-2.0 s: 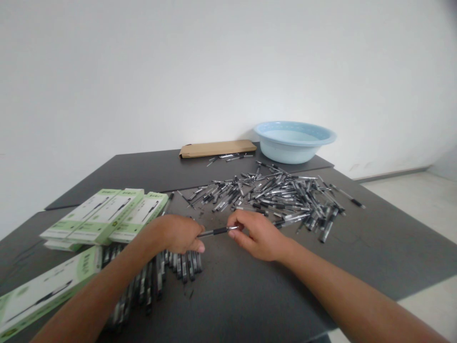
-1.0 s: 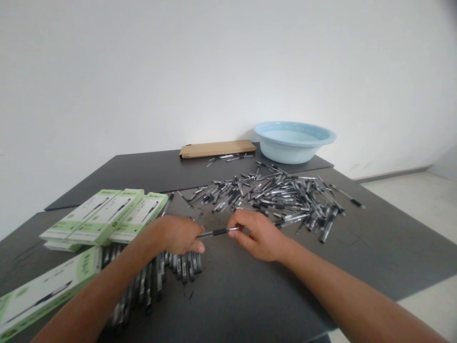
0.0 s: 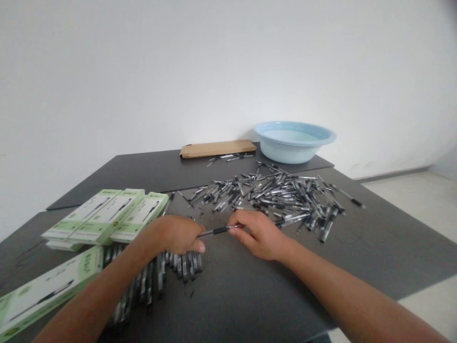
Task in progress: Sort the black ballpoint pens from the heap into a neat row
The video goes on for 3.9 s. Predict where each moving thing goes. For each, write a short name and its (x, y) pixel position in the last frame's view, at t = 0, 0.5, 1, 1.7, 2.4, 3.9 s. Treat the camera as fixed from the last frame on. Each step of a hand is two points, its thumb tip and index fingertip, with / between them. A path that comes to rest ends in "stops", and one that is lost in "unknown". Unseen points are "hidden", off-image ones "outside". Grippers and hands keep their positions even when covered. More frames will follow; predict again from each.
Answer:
right hand: (231, 232)/(233, 234) (229, 232)/(234, 236) (231, 234)/(231, 233) (230, 235)/(239, 242) (229, 236)/(240, 244) (229, 237)/(233, 240)

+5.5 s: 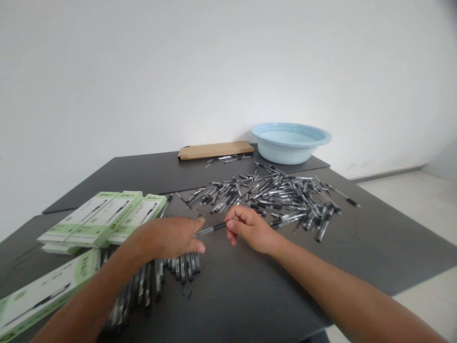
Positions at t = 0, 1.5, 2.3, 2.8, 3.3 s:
black ballpoint pen: (214, 228) (228, 246) (210, 247) (202, 251) (202, 251)
left hand: (201, 246)/(202, 224) (209, 258)/(210, 221) (203, 260)/(199, 241) (205, 262)/(207, 235) (204, 263)/(206, 238)
right hand: (225, 223)/(229, 226) (213, 221)/(215, 220) (195, 224)/(196, 213) (242, 184)/(246, 184) (241, 192)/(241, 192)

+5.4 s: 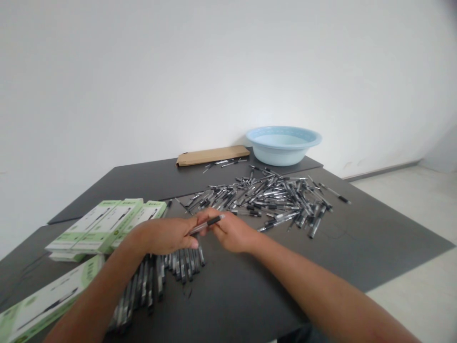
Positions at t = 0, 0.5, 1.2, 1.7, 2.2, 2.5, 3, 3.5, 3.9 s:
thin pen ink refill: hidden hidden hidden hidden hidden hidden (238, 183) (235, 181) (253, 184)
left hand: (196, 244)/(204, 228) (194, 244)/(198, 213) (193, 247)/(198, 216) (193, 247)/(199, 216) (188, 244)/(194, 213) (188, 243)/(194, 213) (187, 243)/(192, 217) (187, 242)/(192, 219) (189, 242)/(194, 222)
right hand: (211, 227)/(199, 228) (266, 178)/(263, 178) (258, 186)/(258, 187) (256, 187)/(256, 188) (247, 186)/(247, 188) (245, 189)/(242, 187) (244, 187)/(241, 188) (238, 178)/(236, 177) (249, 185)/(252, 184)

